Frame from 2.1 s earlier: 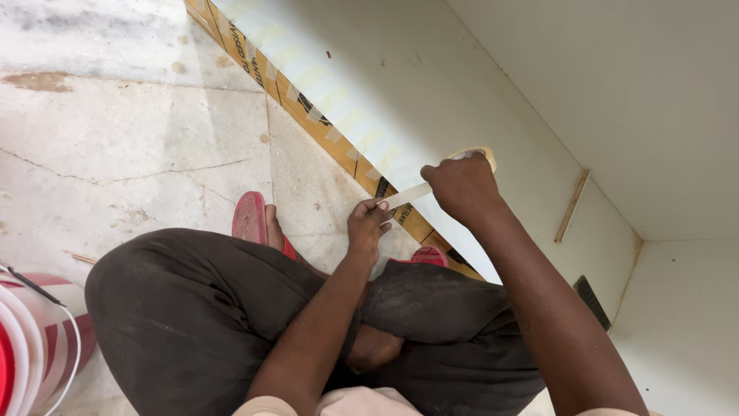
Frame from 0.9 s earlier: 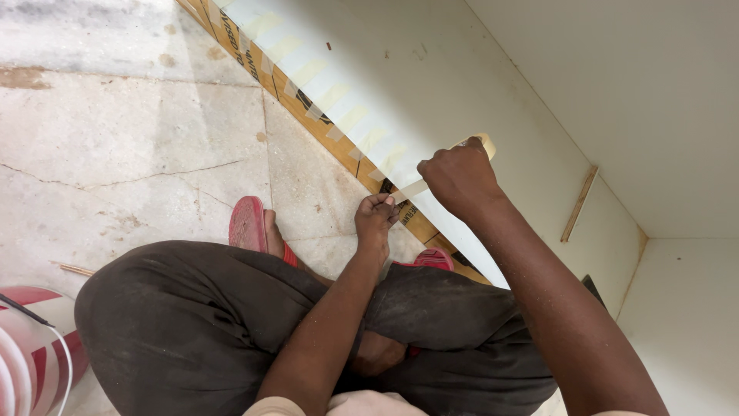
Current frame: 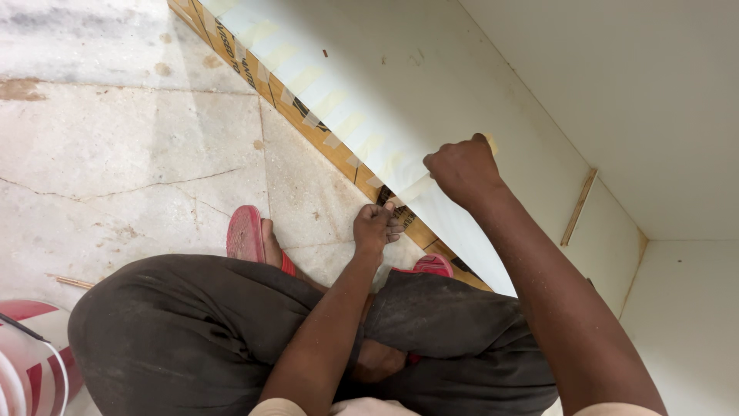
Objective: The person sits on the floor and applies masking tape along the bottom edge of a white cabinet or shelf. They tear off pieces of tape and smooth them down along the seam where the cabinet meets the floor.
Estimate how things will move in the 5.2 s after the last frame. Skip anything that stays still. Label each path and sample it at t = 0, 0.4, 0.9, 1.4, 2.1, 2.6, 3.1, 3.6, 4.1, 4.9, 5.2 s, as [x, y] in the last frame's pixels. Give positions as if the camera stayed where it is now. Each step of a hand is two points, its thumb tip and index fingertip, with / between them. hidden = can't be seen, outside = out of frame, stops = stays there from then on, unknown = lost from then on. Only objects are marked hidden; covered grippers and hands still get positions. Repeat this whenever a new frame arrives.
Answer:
roll of cream masking tape: [483, 150] [478, 148] [475, 147] [473, 167] [488, 195] [479, 185] [508, 248] [510, 319] [505, 375] [523, 351] [522, 346]
left hand: [391, 203]/[388, 215] [397, 202]/[359, 193] [419, 181]/[362, 189] [416, 177]/[358, 187] [411, 172]/[353, 190] [362, 192]/[371, 202] [389, 220]/[390, 233] [368, 221]/[362, 223] [372, 228]/[348, 229] [386, 244]/[385, 238] [430, 276]/[433, 279]
right hand: [443, 170]/[443, 175] [434, 170]/[439, 171] [437, 166]/[439, 171] [420, 175]/[433, 176] [453, 155]/[462, 169] [410, 176]/[465, 163] [499, 229]/[520, 222] [546, 314]/[543, 284] [524, 360]/[513, 333] [547, 334]/[534, 316] [549, 334]/[541, 316]

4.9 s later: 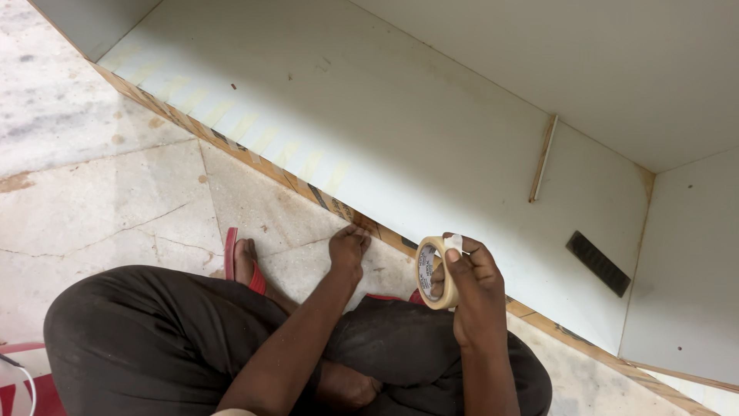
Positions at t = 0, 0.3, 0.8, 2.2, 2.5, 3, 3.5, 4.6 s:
roll of cream masking tape: [438, 273] [440, 270] [437, 281] [492, 266] [510, 275] [458, 258] [427, 262] [606, 285]
left hand: [362, 233]/[361, 228] [408, 253]/[412, 255] [265, 184]/[265, 172] [407, 239]/[412, 237] [431, 263]/[442, 261] [316, 210]/[324, 209] [391, 264]/[381, 248] [596, 315]/[610, 298]
right hand: [451, 250]/[445, 241] [456, 251]/[454, 240] [453, 262]/[451, 253] [521, 257]/[518, 249] [533, 266]/[541, 262] [476, 245]/[471, 230] [427, 258]/[430, 233] [635, 358]/[629, 346]

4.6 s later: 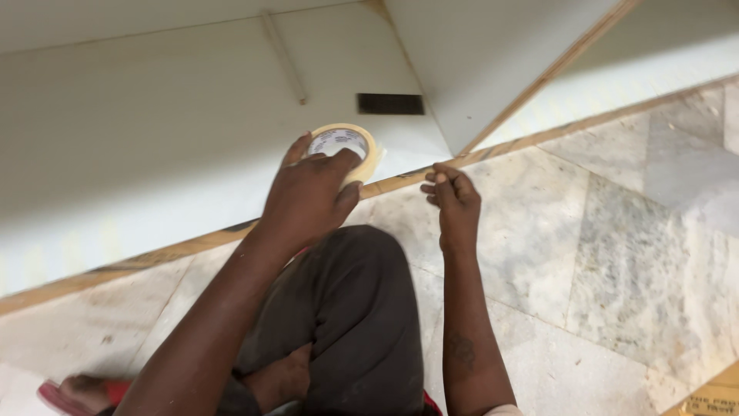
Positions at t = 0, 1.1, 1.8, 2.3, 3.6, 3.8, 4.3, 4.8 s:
roll of cream masking tape: [341, 155] [402, 140] [398, 108] [395, 86] [394, 77] [393, 80] [390, 85] [378, 85]
left hand: [356, 187]/[355, 161] [399, 163]/[399, 159] [408, 131]/[399, 121] [414, 115]/[411, 123] [412, 113]/[407, 116] [412, 115]/[408, 118] [407, 122]/[405, 122] [394, 119]/[400, 113]
right hand: [437, 174]/[433, 165] [415, 166]/[410, 163] [407, 169]/[402, 172] [407, 161]/[400, 165] [394, 178]/[419, 149] [395, 173]/[419, 146] [395, 162]/[407, 142] [405, 159]/[420, 122]

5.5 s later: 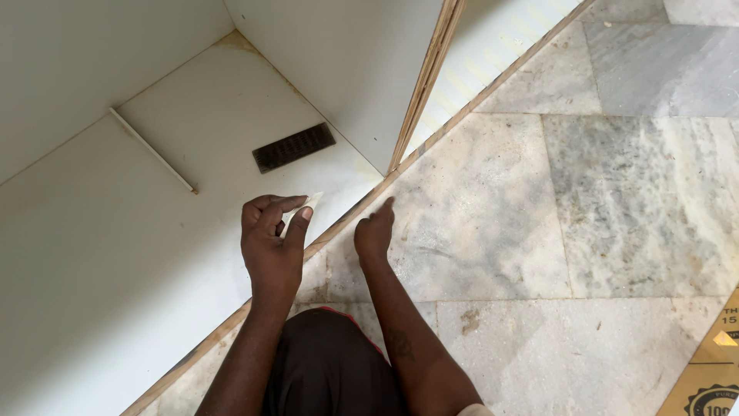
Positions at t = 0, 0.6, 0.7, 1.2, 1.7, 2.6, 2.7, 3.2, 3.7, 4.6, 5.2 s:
roll of cream masking tape: [291, 222] [326, 234] [329, 235] [325, 200] [321, 171] [319, 170] [320, 168] [316, 170] [316, 164] [313, 160] [305, 156]
left hand: [309, 213]/[304, 204] [345, 236]/[339, 218] [347, 242]/[333, 209] [352, 226]/[343, 210] [360, 215]/[345, 209] [353, 195]/[345, 198] [362, 208]/[346, 200] [350, 193]/[342, 194] [349, 188]/[345, 189] [341, 189]/[337, 195] [333, 177]/[331, 187]
right hand: [363, 223]/[377, 194] [347, 219]/[346, 216] [351, 219]/[351, 219] [377, 216]/[374, 218] [358, 218]/[353, 217] [339, 238]/[367, 214] [315, 232]/[344, 207] [381, 221]/[395, 197] [360, 237]/[381, 209] [333, 261]/[355, 225] [370, 205]/[379, 203]

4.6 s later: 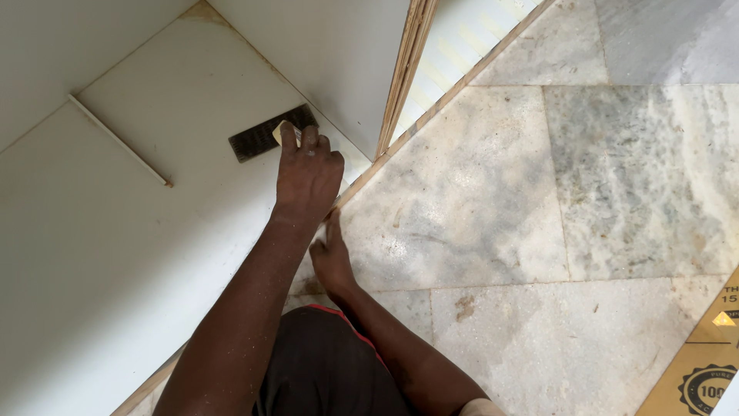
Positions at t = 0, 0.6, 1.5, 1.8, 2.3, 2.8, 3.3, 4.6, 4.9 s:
roll of cream masking tape: [288, 138] [279, 133] [279, 145] [277, 150] [189, 255] [221, 288] [228, 291] [257, 258] [264, 247]
left hand: [319, 169]/[316, 175] [312, 155]/[309, 167] [330, 164]/[325, 164] [329, 170]/[327, 167] [197, 238]/[193, 232] [215, 277]/[207, 256] [232, 286]/[213, 252] [281, 272]/[245, 238] [287, 263]/[253, 229]
right hand: [316, 245]/[339, 207] [352, 185]/[363, 183] [322, 209]/[334, 179] [319, 201]/[335, 168] [335, 191]/[354, 153] [353, 192]/[349, 163] [346, 242]/[358, 200] [442, 139]/[453, 115] [433, 143]/[440, 120]

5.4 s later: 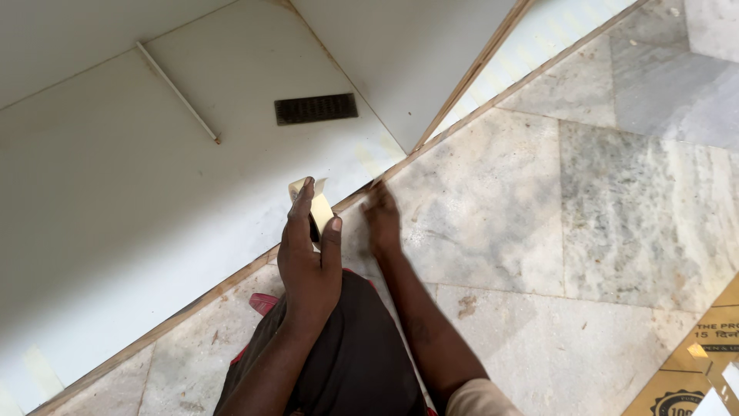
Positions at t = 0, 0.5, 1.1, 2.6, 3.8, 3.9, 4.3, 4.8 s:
roll of cream masking tape: [315, 209] [324, 232] [330, 239] [324, 157] [315, 161] [314, 159] [309, 152] [316, 139]
left hand: [335, 222]/[308, 185] [339, 239]/[320, 195] [347, 250]/[348, 207] [352, 194]/[346, 198] [343, 192]/[339, 194] [341, 198]/[339, 196] [338, 185]/[333, 189] [344, 177]/[338, 179]
right hand: [364, 205]/[376, 177] [371, 219]/[366, 217] [348, 220]/[350, 197] [360, 218]/[356, 217] [346, 243]/[374, 214] [330, 245]/[366, 212] [338, 240]/[368, 211] [357, 215]/[373, 180]

